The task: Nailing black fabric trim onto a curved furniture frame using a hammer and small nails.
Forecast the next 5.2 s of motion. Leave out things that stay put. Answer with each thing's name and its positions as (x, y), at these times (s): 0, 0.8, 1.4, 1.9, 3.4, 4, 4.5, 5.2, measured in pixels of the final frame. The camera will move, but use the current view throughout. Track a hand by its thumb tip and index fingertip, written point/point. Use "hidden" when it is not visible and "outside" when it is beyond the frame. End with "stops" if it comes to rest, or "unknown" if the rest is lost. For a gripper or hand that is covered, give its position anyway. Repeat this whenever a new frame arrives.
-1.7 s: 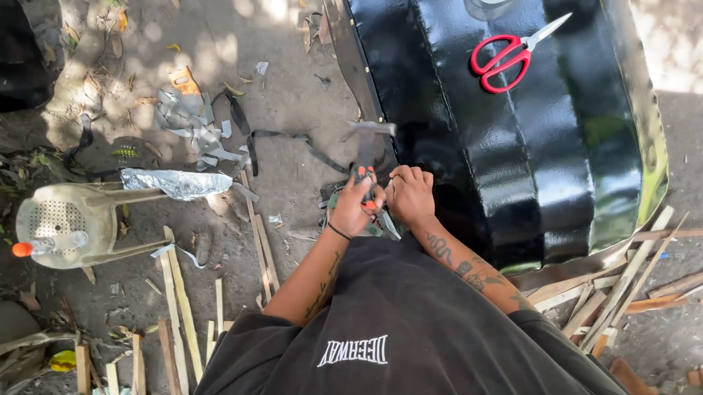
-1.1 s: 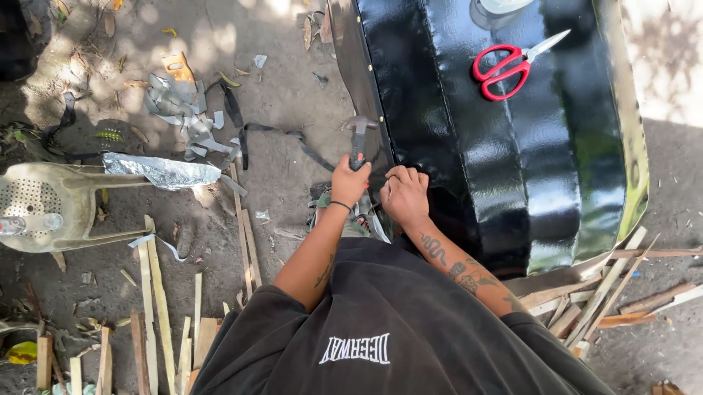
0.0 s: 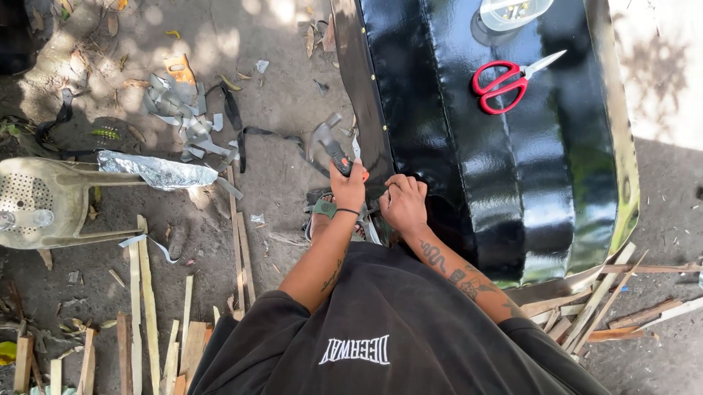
claw hammer with black and orange handle: (336, 154) (493, 149) (485, 157) stops
black fabric trim strip: (390, 177) (389, 167) (380, 189) (392, 196) (387, 192) (384, 192) (386, 196) (387, 198)
left hand: (353, 159)/(350, 160) (492, 169)/(472, 167) (336, 161)/(341, 159) (373, 167)/(377, 162) (385, 165)/(386, 165) stops
right hand: (386, 191)/(390, 195) (384, 193)/(386, 194) (369, 190)/(368, 201) (394, 201)/(383, 209) (389, 203)/(379, 211) (385, 204)/(375, 212) (383, 210)/(377, 221) (385, 215)/(379, 225)

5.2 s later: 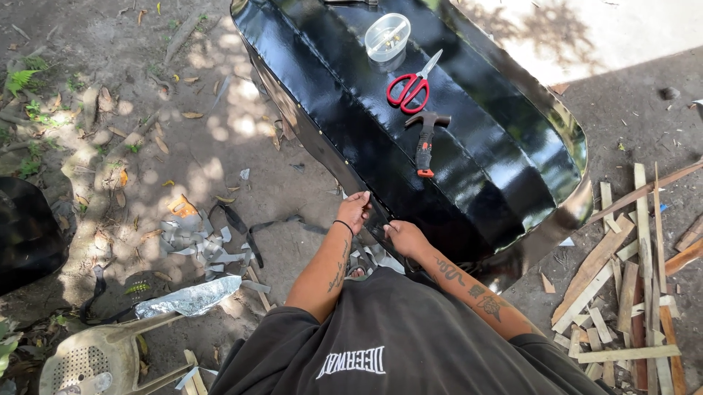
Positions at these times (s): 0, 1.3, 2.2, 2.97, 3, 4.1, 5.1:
claw hammer with black and orange handle: (425, 139) (425, 139) (428, 145) (360, 215) (366, 215) (363, 223) (359, 226)
black fabric trim strip: (382, 214) (380, 212) (394, 218) stops
left hand: (369, 191)/(370, 194) (366, 188)/(367, 192) (441, 151)/(434, 167) (374, 220)/(374, 226) (381, 220)/(379, 225) (376, 234)/(374, 234) (373, 228)/(374, 233)
right hand: (385, 226)/(386, 237) (390, 238)/(398, 238) (390, 232)/(399, 236) (394, 233)/(401, 234) stops

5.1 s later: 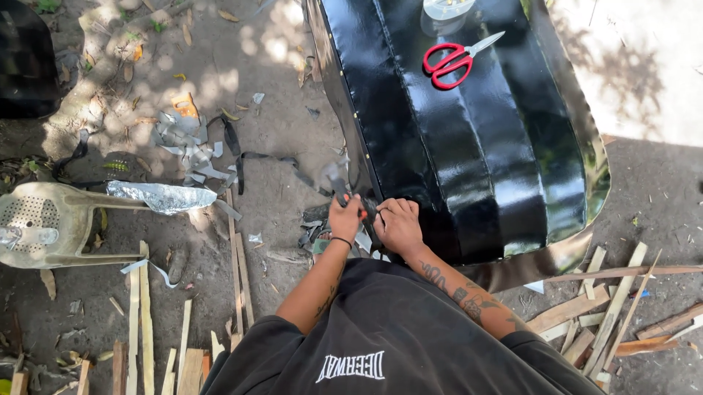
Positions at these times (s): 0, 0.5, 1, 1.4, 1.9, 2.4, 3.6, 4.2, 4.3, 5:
claw hammer with black and orange handle: (341, 190) (337, 185) (349, 187) (352, 182) (373, 167) (461, 160) stops
black fabric trim strip: (378, 202) (378, 204) (377, 205) (377, 205) (376, 216) (376, 208) (378, 208) (378, 208) (379, 209) (382, 221)
left hand: (354, 198)/(352, 203) (350, 190)/(339, 186) (357, 190)/(346, 188) (363, 193)/(361, 195) (387, 182)/(382, 186) (376, 147)/(383, 143) (370, 196)/(372, 195) (373, 198)/(373, 197) stops
right hand: (376, 214)/(382, 219) (376, 215)/(381, 218) (376, 215)/(381, 219) (375, 216)/(381, 219) (376, 216)/(382, 217) (373, 217)/(379, 223) (380, 214)/(375, 223) (378, 216)/(374, 227) (378, 216)/(374, 227) (384, 236)/(379, 248)

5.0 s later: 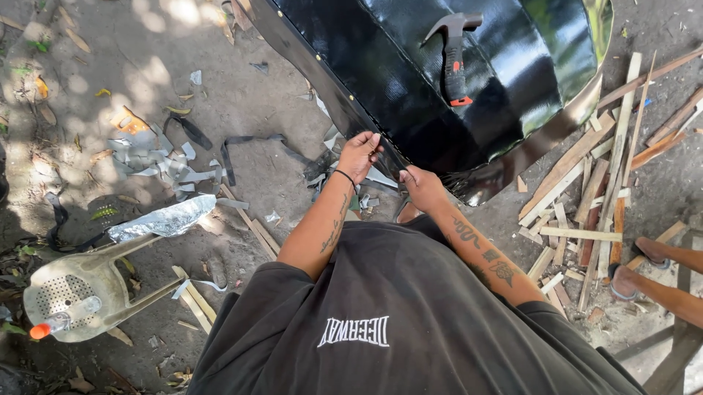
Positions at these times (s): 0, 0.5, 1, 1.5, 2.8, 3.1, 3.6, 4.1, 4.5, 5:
claw hammer with black and orange handle: (454, 55) (454, 55) (454, 55) (426, 94) (345, 168) (369, 168) (371, 169) (377, 153) (453, 74) (453, 78)
black fabric trim strip: (394, 155) (399, 154) (422, 171) (416, 170) (413, 169) (412, 169) (413, 168) (414, 171) (422, 176) (400, 161)
left hand: (380, 134)/(377, 139) (378, 131)/(378, 139) (472, 68)/(442, 78) (450, 104)/(447, 101) (357, 165)/(360, 166) (387, 173)/(385, 181) (386, 174)/(390, 180) (394, 157)/(394, 162) (469, 82)/(454, 110) (340, 168)/(339, 160)
right hand: (404, 169)/(403, 182) (407, 168)/(407, 184) (413, 171)/(414, 186) (413, 168)/(418, 189) (414, 173)/(417, 190) (415, 179)/(419, 193) (414, 177)/(419, 193) (414, 178)/(420, 193) (411, 179)/(405, 180) (401, 168)/(397, 164)

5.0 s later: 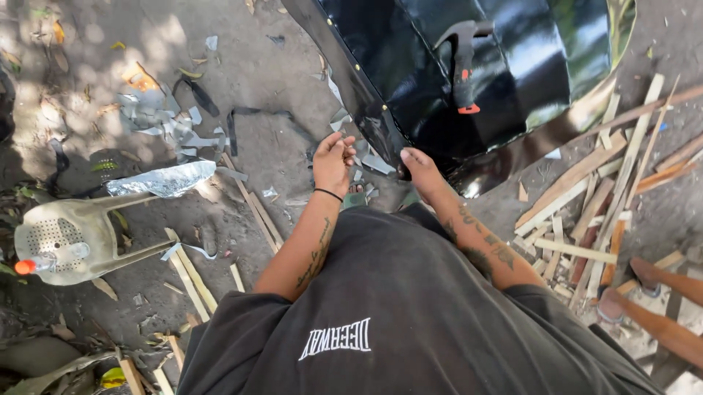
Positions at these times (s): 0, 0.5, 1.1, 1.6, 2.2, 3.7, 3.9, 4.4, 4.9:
claw hammer with black and orange handle: (464, 63) (464, 63) (464, 63) (464, 63) (464, 63) (402, 171) (396, 175) (413, 173) (401, 163)
black fabric trim strip: (401, 145) (407, 141) (411, 149) (413, 151) (414, 154) (422, 155) (421, 154) (424, 154) (429, 155)
left hand: (339, 143)/(339, 135) (387, 138)/(392, 135) (408, 148)/(408, 146) (411, 150)/(411, 148) (411, 150)/(410, 154) (423, 178)/(413, 172) (405, 181)/(405, 187) (417, 173)/(415, 179) (410, 171)/(402, 170)
right hand: (400, 151)/(398, 149) (414, 149)/(405, 149) (414, 154)/(408, 148) (415, 156)/(407, 152) (417, 158)/(410, 151) (423, 164)/(411, 162) (426, 161)/(412, 160) (428, 158)/(416, 164) (433, 161)/(424, 169)

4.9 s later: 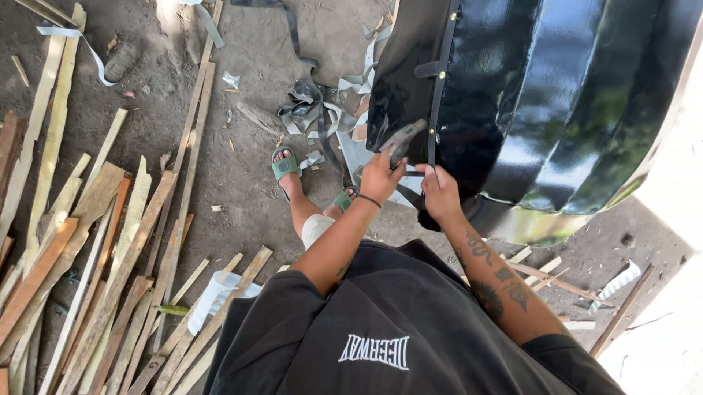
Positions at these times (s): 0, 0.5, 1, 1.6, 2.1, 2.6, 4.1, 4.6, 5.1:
claw hammer with black and orange handle: (398, 149) (386, 157) (394, 162) (379, 155) (400, 156) (409, 137) (514, 126) stops
black fabric trim strip: (432, 160) (431, 171) (428, 172) (426, 171) (427, 172) (425, 176) (424, 162) (422, 171) (421, 178)
left hand: (406, 159)/(397, 154) (403, 162)/(396, 166) (411, 175)/(400, 181) (393, 162)/(390, 168) (405, 170)/(400, 174) (427, 158)/(417, 159) (355, 181)/(358, 179) (396, 166)/(396, 167) (415, 173)/(415, 171)
right hand: (432, 168)/(416, 169) (432, 176)/(416, 183) (429, 176)/(414, 183) (426, 176)/(413, 188) (425, 175)/(416, 190) (424, 179)/(415, 192) (429, 161)/(414, 163) (423, 171)/(411, 171) (432, 186)/(415, 188)

